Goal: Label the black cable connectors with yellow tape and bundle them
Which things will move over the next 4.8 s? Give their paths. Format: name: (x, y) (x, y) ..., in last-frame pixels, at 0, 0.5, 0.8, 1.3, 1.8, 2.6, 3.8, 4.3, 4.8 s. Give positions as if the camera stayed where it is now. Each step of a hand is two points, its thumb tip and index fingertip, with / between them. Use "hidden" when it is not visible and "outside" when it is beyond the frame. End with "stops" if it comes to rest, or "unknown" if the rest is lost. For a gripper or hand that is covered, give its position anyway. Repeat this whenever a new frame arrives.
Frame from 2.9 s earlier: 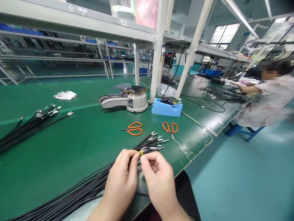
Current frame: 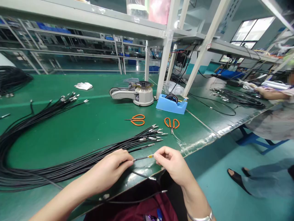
black cable with metal connector: (143, 158) (151, 160) (152, 161) (152, 164) (154, 166) (150, 168) (150, 168) hidden hidden
black cable with metal connector: hidden hidden hidden hidden hidden (149, 142) (147, 137) (142, 135) (138, 133)
left hand: (132, 161)/(134, 166) (150, 161)/(145, 172) (152, 162)/(147, 171) (153, 165)/(147, 175) (154, 167)/(150, 178) (146, 143)/(148, 146) (146, 138)/(151, 140) unknown
right hand: (155, 154)/(156, 159) (157, 159)/(158, 163) (157, 159)/(158, 165) (156, 163)/(157, 168) (157, 165)/(158, 172) (162, 146)/(159, 145) (149, 130)/(149, 134) (146, 90)/(145, 92) (144, 86)/(145, 88)

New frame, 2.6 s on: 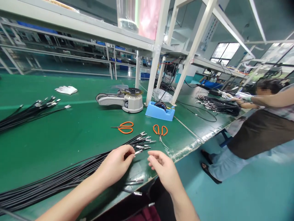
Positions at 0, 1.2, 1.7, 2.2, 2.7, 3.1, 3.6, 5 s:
black cable with metal connector: (137, 152) (135, 148) (130, 145) (125, 143) (125, 140) (131, 145) (133, 148) (135, 148)
piece of yellow tape: hidden hidden hidden hidden (138, 117) (141, 147) (142, 152) (134, 152)
left hand: (134, 154)/(135, 157) (134, 149)/(139, 150) unknown
right hand: (149, 157)/(148, 156) (137, 140)/(137, 144) (136, 98)/(135, 100) (135, 94)/(135, 96) (138, 114)/(138, 119) (141, 147)/(140, 150) (143, 152)/(140, 156) (134, 153)/(133, 158)

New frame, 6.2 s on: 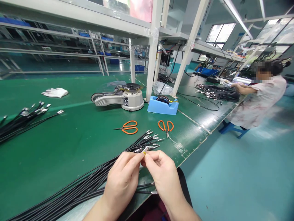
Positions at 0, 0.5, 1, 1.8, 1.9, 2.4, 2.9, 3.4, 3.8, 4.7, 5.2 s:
left hand: (137, 161)/(145, 156) (137, 161)/(145, 155) (140, 156)/(142, 155) (141, 153)/(140, 162) (140, 153)/(140, 163) (140, 153)/(139, 160) (141, 155)/(142, 158) (141, 157)/(142, 157) (141, 154)/(140, 160) (141, 152)/(138, 161) (141, 153)/(138, 167)
right hand: (145, 155)/(144, 160) (144, 154)/(144, 160) (145, 155)/(143, 158) (144, 153)/(142, 158) (144, 153)/(142, 158) (142, 155)/(141, 162) (146, 155)/(141, 155) (146, 155)/(144, 159) (145, 155)/(144, 160) (143, 154)/(143, 160) (143, 154)/(142, 158)

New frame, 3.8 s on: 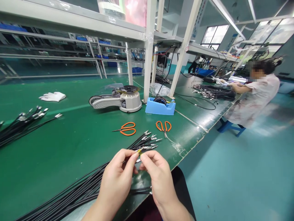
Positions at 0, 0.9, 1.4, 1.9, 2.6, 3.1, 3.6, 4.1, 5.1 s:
left hand: (138, 154)/(138, 160) (139, 152)/(136, 161) (138, 153)/(135, 166) (138, 153)/(135, 166) (140, 158)/(141, 162) (138, 160)/(142, 160) (140, 158)/(141, 158) (141, 157)/(141, 158) (139, 154)/(139, 161)

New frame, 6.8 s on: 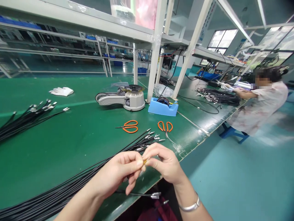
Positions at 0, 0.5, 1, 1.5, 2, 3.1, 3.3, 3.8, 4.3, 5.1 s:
black cable with metal connector: (146, 160) (150, 158) (153, 157) (151, 162) (147, 169) (159, 172) (159, 173) (157, 193) hidden hidden
black cable with metal connector: hidden hidden hidden hidden hidden hidden hidden (141, 149) (143, 155) hidden
piece of yellow tape: (144, 162) (148, 160) (152, 158) (153, 161) (154, 166) hidden hidden hidden hidden hidden
left hand: (146, 162)/(141, 173) (152, 160)/(149, 170) (152, 165)/(154, 160) (142, 157)/(142, 148) (137, 177)/(137, 186) (158, 173)/(153, 185) (160, 175)/(156, 188) (140, 156)/(140, 162) (140, 160)/(144, 155) unknown
right hand: (148, 162)/(144, 161) (152, 157)/(154, 163) (155, 155)/(156, 160) (157, 158)/(158, 162) (159, 163)/(160, 168) (161, 171)/(163, 177) (162, 172)/(164, 180) (165, 195)/(163, 196) (143, 156)/(143, 159) (145, 114)/(144, 117)

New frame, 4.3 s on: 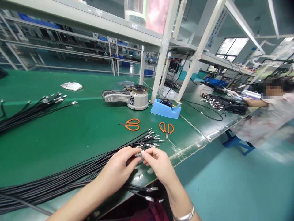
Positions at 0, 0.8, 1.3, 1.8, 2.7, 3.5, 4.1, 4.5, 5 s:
black cable with metal connector: (142, 152) hidden hidden (134, 145) (137, 151) (138, 147) (138, 146) stops
piece of yellow tape: hidden hidden hidden (143, 98) (139, 155) (138, 153) (137, 153) (137, 151) (136, 147)
right hand: (142, 153)/(142, 157) (147, 113)/(147, 116) (141, 90)/(141, 92) (143, 100)/(142, 102) (140, 156)/(136, 155) (139, 156)/(135, 153) (139, 155)/(135, 153) (138, 154)/(135, 151) (135, 152)/(140, 150)

